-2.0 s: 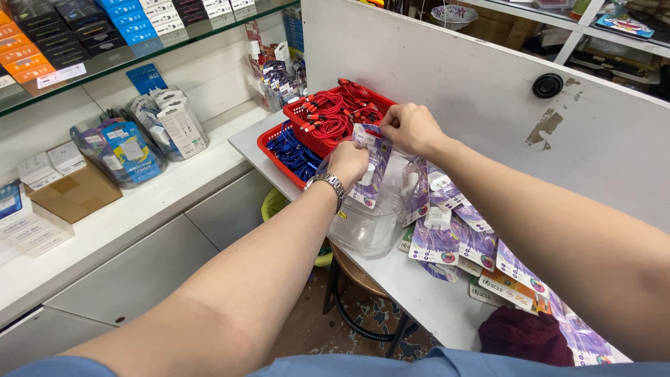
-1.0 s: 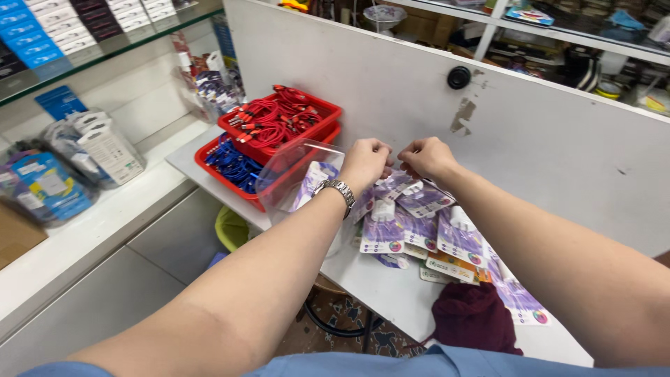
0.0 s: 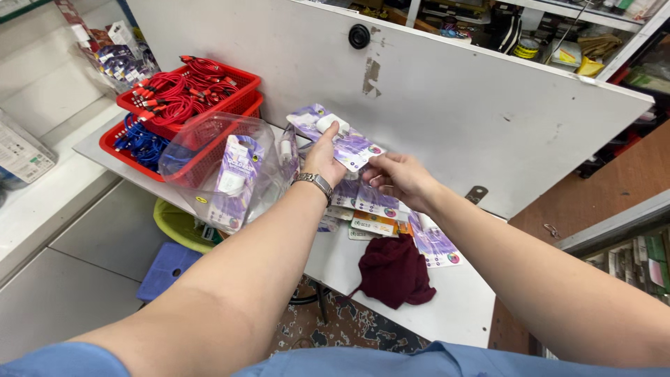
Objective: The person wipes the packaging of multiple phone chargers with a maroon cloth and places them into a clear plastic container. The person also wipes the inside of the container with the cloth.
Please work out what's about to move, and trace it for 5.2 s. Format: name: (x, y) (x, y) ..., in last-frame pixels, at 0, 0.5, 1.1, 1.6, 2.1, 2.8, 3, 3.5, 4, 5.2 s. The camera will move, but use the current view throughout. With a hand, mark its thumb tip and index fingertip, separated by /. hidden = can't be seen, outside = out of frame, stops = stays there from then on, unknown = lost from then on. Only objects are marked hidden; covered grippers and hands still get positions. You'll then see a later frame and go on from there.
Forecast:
maroon cloth: (395, 270) (410, 286) (435, 236) (462, 240) (450, 218) (435, 211) (443, 196) (445, 195) (396, 192) (403, 282)
purple packaged phone charger: (335, 136) (352, 171) (350, 172) (384, 182) (401, 141) (376, 176) (375, 186) (373, 187) (345, 190) (294, 187)
left hand: (335, 120)/(345, 124) (361, 168)/(354, 159) (380, 173)/(390, 166) (402, 178)/(399, 171) (415, 203)/(406, 178) (399, 201)/(392, 182) (392, 194)/(384, 178) (386, 194)/(376, 175) (367, 186)/(356, 164) (302, 176)/(270, 166)
right hand: (373, 159)/(369, 167) (412, 284)/(400, 251) (403, 227)/(411, 183) (432, 200)/(428, 170) (411, 179)/(423, 149) (402, 161)/(401, 139) (411, 143)/(401, 134) (409, 138)/(406, 124) (369, 142)/(363, 124) (390, 280)/(373, 237)

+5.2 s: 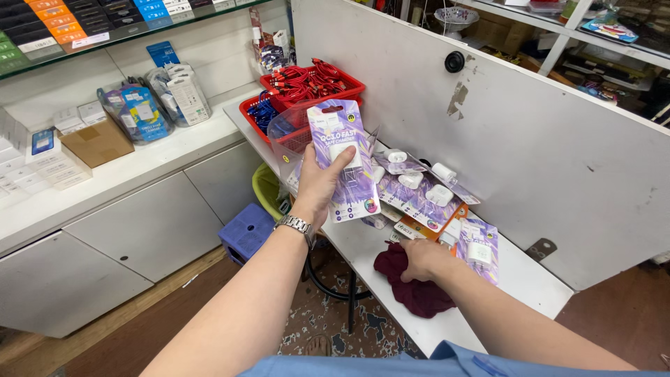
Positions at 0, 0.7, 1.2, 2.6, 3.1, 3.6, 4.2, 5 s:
maroon cloth: (414, 285) (407, 259) (407, 259) (409, 225) (439, 167) (441, 158) (409, 163) (369, 161)
clear plastic container: (291, 141) (314, 150) (311, 142) (307, 135) stops
purple packaged phone charger: (344, 160) (350, 66) (328, 140) (312, 153) stops
purple packaged phone charger: (398, 160) (398, 160) (398, 160) (398, 160) (398, 160) (401, 155) (379, 140) (348, 108)
left hand: (351, 149)/(334, 140) (280, 96)/(286, 102) (318, 109)/(324, 111) (394, 177)/(405, 196) (379, 167)/(381, 177) (393, 143)/(399, 152) (379, 121)/(377, 128) (351, 161)/(351, 143)
right hand: (404, 284)/(404, 244) (389, 61)/(389, 60) (348, 115)/(352, 114) (412, 192)/(411, 182) (467, 149)/(449, 151) (459, 136)/(453, 140) (406, 172)/(421, 138) (356, 142)/(366, 120)

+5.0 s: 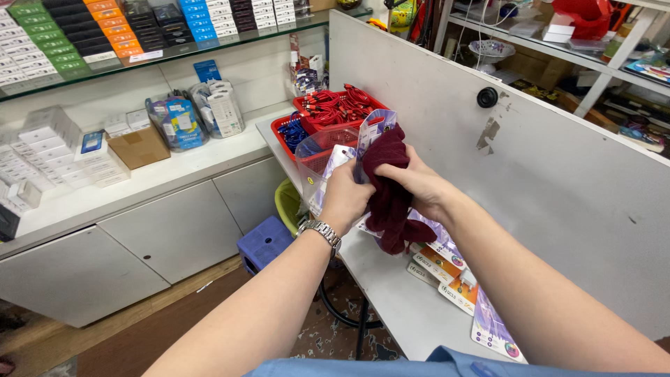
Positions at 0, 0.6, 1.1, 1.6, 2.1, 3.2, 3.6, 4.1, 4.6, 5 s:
maroon cloth: (389, 188) (393, 199) (408, 164) (372, 195) (371, 221) (415, 245) stops
purple packaged phone charger: (372, 136) (360, 196) (388, 187) (350, 173) (328, 164) (370, 170) (430, 134) (423, 144) (392, 101) (348, 136)
left hand: (372, 186)/(372, 168) (371, 196)/(374, 169) (382, 158)/(366, 160) (353, 148)/(341, 156) (317, 143)/(332, 146) (375, 157)/(370, 144) (360, 151)/(360, 151) (367, 168)/(364, 153) (340, 171)/(335, 155) (340, 168)/(331, 151)
right hand: (378, 169)/(389, 148) (385, 152)/(378, 156) (406, 137)/(379, 144) (372, 138)/(343, 148) (363, 178)/(360, 173) (398, 142)/(396, 141) (462, 125)/(466, 127) (454, 128)/(458, 127) (413, 99)/(427, 93) (359, 133)/(365, 120)

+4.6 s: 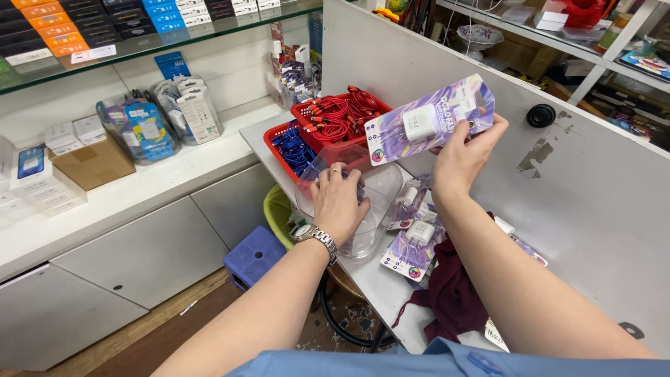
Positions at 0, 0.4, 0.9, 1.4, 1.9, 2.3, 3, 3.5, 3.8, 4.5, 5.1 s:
maroon cloth: (453, 293) (453, 293) (453, 293) (453, 293) (453, 293) (461, 295) (479, 260) (513, 260) (531, 242) (508, 285) (525, 259)
clear plastic container: (358, 204) (358, 204) (358, 204) (359, 200) (372, 188) (378, 190) stops
purple packaged phone charger: (429, 120) (369, 156) (366, 179) (386, 171) stops
purple packaged phone charger: (415, 243) (415, 243) (415, 243) (415, 243) (415, 243) (415, 243) (399, 227) (420, 222) (454, 228) (418, 258) (419, 255)
left hand: (366, 204)/(358, 183) (367, 201)/(355, 180) (376, 190)/(362, 162) (348, 186)/(310, 168) (357, 175)/(325, 149) (407, 224)/(406, 222) (375, 247)/(374, 252) (439, 252)/(435, 247) (480, 261)/(472, 255) (439, 243)/(441, 237) (433, 244)/(428, 236)
right hand: (461, 121)/(478, 113) (386, 155)/(391, 139) (370, 166)/(375, 154) (403, 189)/(406, 176) (443, 193)/(450, 190) (433, 262)/(456, 219) (488, 241)/(494, 233) (506, 224)/(483, 222) (499, 234)/(491, 213) (483, 295)/(470, 264) (488, 257)/(472, 236)

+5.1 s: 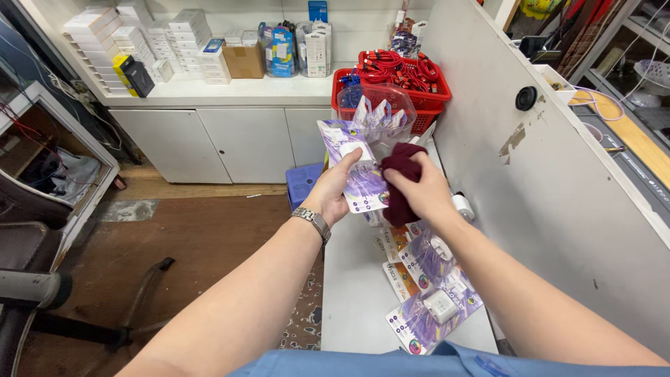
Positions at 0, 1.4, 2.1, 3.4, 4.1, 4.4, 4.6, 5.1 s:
maroon cloth: (401, 176) (425, 158) (433, 154) (422, 170) (419, 197) stops
purple packaged phone charger: (354, 164) (381, 177) (393, 152) (338, 135) (414, 86) (430, 65) (399, 71) (361, 121)
left hand: (360, 153)/(368, 154) (391, 163)/(379, 144) (402, 131)/(373, 109) (332, 117)/(306, 118) (365, 114)/(361, 104) (373, 125)/(380, 111) (363, 131)/(360, 113) (362, 134)/(356, 103)
right hand: (386, 173)/(396, 166) (428, 124)/(401, 135) (441, 115)/(404, 120) (401, 188)/(432, 161) (443, 88)/(450, 79) (451, 81)/(463, 70) (422, 86)/(429, 73) (381, 125)/(384, 124)

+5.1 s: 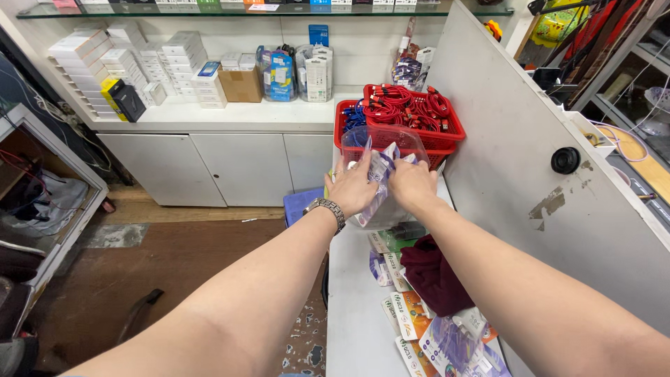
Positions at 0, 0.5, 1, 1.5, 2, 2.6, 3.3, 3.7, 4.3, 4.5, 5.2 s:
maroon cloth: (431, 274) (431, 274) (481, 267) (505, 280) (471, 297) (457, 264) (467, 259) (472, 265) (466, 280) (452, 288) (422, 313)
purple packaged phone charger: (377, 183) (413, 211) stops
purple packaged phone charger: hidden hidden (433, 274) (429, 244) (402, 213) (411, 260) (404, 261) (416, 268) (403, 264) (394, 241) (331, 235)
left hand: (373, 185)/(366, 150) (372, 214)/(370, 209) (408, 260)/(412, 263) (412, 223)/(410, 228) (367, 213)/(373, 209) (425, 237)/(422, 228) (422, 264)/(420, 238) (421, 249)/(409, 227) (430, 247)/(392, 208) (389, 209)/(380, 207) (303, 206)/(318, 216)
right hand: (394, 173)/(397, 171) (417, 214)/(445, 189) (476, 250)/(494, 227) (491, 251)/(493, 231) (458, 262)/(466, 240) (440, 238)/(449, 218) (451, 218)/(455, 200) (459, 215)/(437, 216) (452, 210)/(434, 217) (438, 226)/(410, 228) (412, 262)/(418, 241)

